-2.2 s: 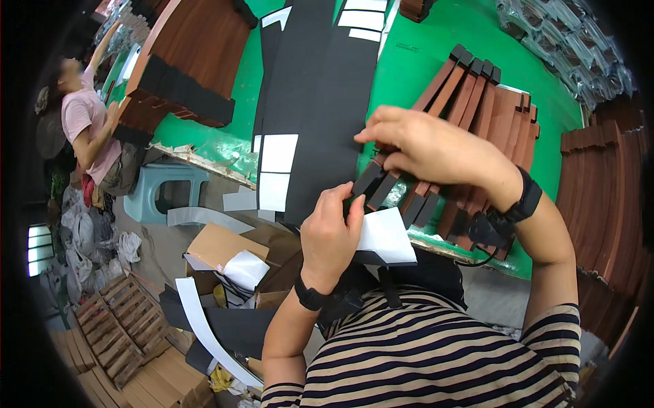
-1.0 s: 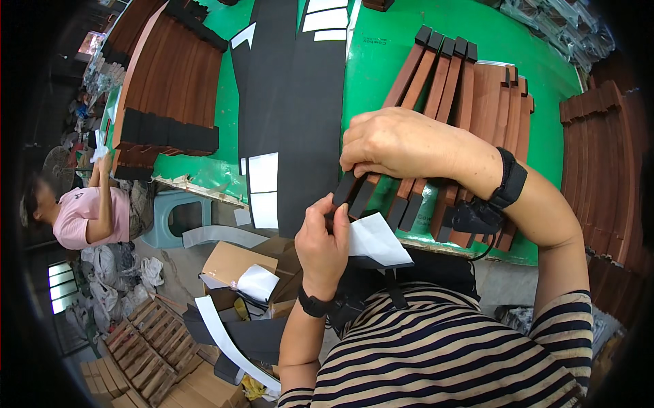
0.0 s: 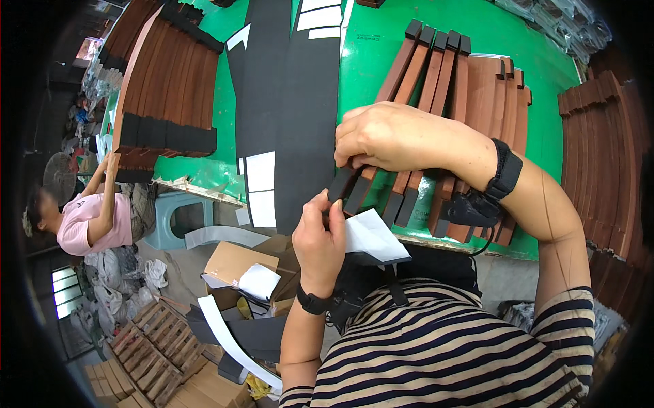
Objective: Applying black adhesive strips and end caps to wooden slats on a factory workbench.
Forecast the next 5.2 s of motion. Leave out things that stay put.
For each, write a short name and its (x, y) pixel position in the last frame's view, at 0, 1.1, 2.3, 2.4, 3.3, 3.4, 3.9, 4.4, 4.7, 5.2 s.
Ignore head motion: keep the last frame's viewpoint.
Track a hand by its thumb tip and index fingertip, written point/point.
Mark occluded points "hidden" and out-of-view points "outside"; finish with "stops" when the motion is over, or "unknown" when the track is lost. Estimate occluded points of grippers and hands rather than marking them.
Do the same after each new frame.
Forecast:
right hand: (358, 164)/(350, 160) (354, 169)/(348, 162) (355, 170)/(347, 163) (355, 170)/(347, 163) (355, 166)/(345, 160) (354, 168)/(346, 161) (354, 169)/(347, 161) (352, 162)/(340, 156) (345, 174)/(338, 164) (338, 188)/(336, 171)

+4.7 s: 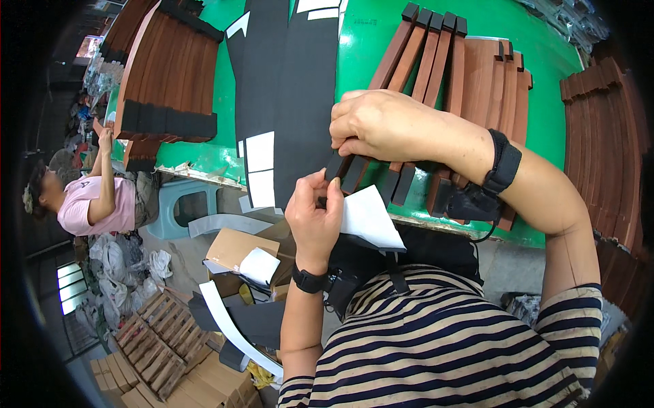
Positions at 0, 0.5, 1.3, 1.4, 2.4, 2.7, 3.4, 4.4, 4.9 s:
bundle of wooden slats with black end pads: (450, 97) (450, 97) (450, 97) (450, 97) (450, 97) (450, 97) (428, 117) (422, 105) (419, 104)
black adhesive pad sheet with white corner: (370, 221) (370, 221) (370, 221) (370, 221) (326, 212) (258, 112) (310, 88) stops
left hand: (333, 183)/(323, 175) (336, 177)/(326, 169) (326, 176)/(320, 165) (314, 172)/(308, 169) (315, 279)/(291, 242) (230, 148)/(211, 111) (393, 143)/(361, 91) (421, 209)/(434, 139) (418, 215)/(436, 147)
right hand: (344, 154)/(337, 144) (338, 168)/(336, 152) (399, 127)/(384, 84) (483, 142)/(486, 104) (389, 254)/(363, 217) (512, 169)/(534, 134) (487, 174)/(487, 137) (448, 32)/(444, 32) (426, 10)/(419, 6)

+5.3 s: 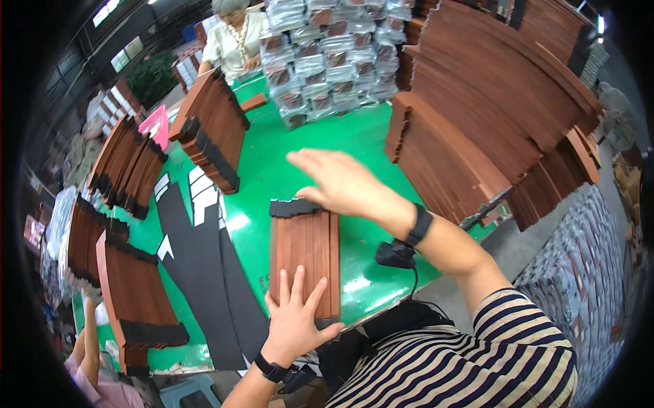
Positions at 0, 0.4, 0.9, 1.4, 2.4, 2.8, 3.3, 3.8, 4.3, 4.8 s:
single bare wooden slat: hidden (536, 45) (536, 45) (536, 45) (297, 166) (291, 186) (300, 180) (312, 187) (282, 209) (302, 310)
left hand: (339, 328)/(324, 282) (339, 321)/(322, 277) (338, 313)/(321, 270) (337, 312)/(320, 270) (345, 317)/(330, 273) unknown
right hand: (306, 193)/(300, 156) (455, 173)/(467, 153) (461, 167)/(456, 144) (521, 73)/(534, 60) (359, 192)/(343, 171) (355, 199)/(334, 189) (359, 200)/(342, 187) (365, 205)/(349, 193) (356, 238)/(338, 222) (371, 323)/(343, 317)

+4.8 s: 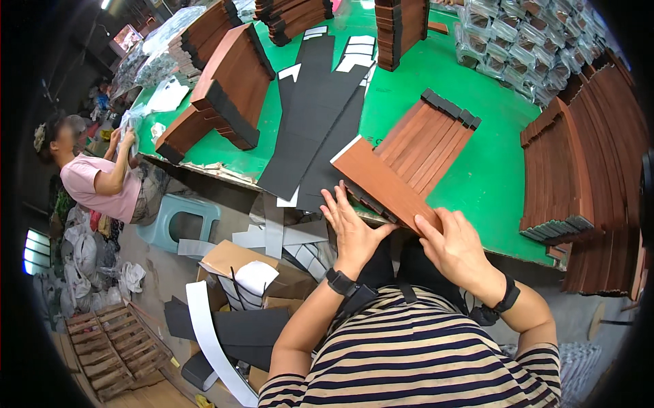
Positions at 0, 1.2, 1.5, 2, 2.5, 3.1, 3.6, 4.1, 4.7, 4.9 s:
bundle of wooden slats with black end pads: (421, 151) (421, 151) (421, 151) (421, 151) (418, 154) (471, 159) (460, 148) (325, 133) (186, 195) (153, 166)
single bare wooden slat: (386, 186) (388, 187) (568, 113) (581, 155) (579, 160) stops
left hand: (394, 225)/(336, 185) (377, 223)/(329, 184) (373, 227)/(332, 172) (373, 206)/(346, 157) (376, 176)/(368, 165) (456, 208)/(457, 158) (466, 200)/(437, 156) (359, 286)/(312, 206) (192, 257)/(200, 215) (146, 247)/(173, 192)
right hand: (427, 243)/(419, 215) (423, 232)/(422, 208) (570, 193)/(582, 175) (577, 198)/(587, 184) (431, 177)/(439, 173) (487, 173)/(450, 173) (476, 164)/(438, 161) (352, 183)/(330, 140) (201, 200)/(214, 183) (174, 188)/(192, 139)

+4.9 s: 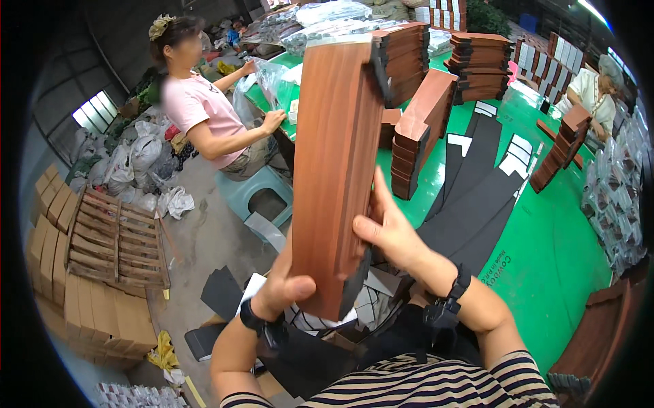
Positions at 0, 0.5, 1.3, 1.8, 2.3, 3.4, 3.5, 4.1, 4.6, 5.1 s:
bundle of wooden slats with black end pads: (335, 178) (431, 138) (533, 222) (552, 257) (546, 269) (507, 195) (499, 191) (466, 169) (462, 167) (449, 145)
black adhesive pad sheet with white corner: (472, 212) (472, 212) (472, 212) (472, 212) (467, 210) (492, 297) (489, 298) (459, 280) stops
pile of long black adhesive sheets: (472, 168) (472, 168) (472, 168) (472, 168) (470, 172) (536, 221) (534, 218) (497, 217) stops
left hand: (311, 282)/(337, 216) (418, 211)/(404, 184) (529, 263)/(514, 225) (550, 296)/(536, 254) (467, 210)/(440, 173) (489, 296)/(496, 258) (490, 295)/(494, 257) (444, 226)/(425, 192) (445, 234)/(422, 197) (423, 201)/(408, 177)
right hand: (351, 219)/(369, 166) (431, 178)/(448, 146) (552, 235)/(512, 234) (568, 261)/(545, 257) (566, 277)/(548, 266) (538, 188)/(501, 184) (525, 179)/(489, 178) (469, 158)/(459, 161) (462, 160)/(460, 171) (442, 149)/(448, 156)

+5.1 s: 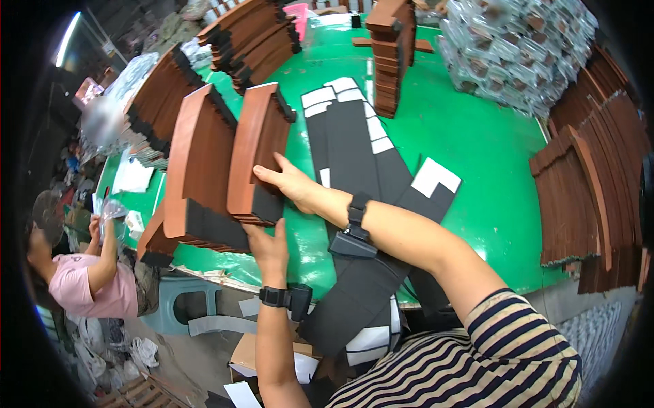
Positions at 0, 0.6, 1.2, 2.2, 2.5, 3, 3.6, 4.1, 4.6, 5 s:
black adhesive pad sheet with white corner: (373, 270) (394, 243) (349, 234) (407, 259) stops
bundle of bare wooden slats: hidden (629, 159) (629, 159) (625, 166) (627, 168) (640, 191) (631, 199) (496, 236) (461, 245) (466, 250)
left hand: (283, 221)/(252, 210) (374, 284)/(339, 242) (316, 281)/(293, 246) (453, 312)/(457, 253) (565, 389)/(572, 291) unknown
right hand: (252, 168)/(275, 155) (443, 258)/(453, 225) (503, 250)/(526, 222) unknown

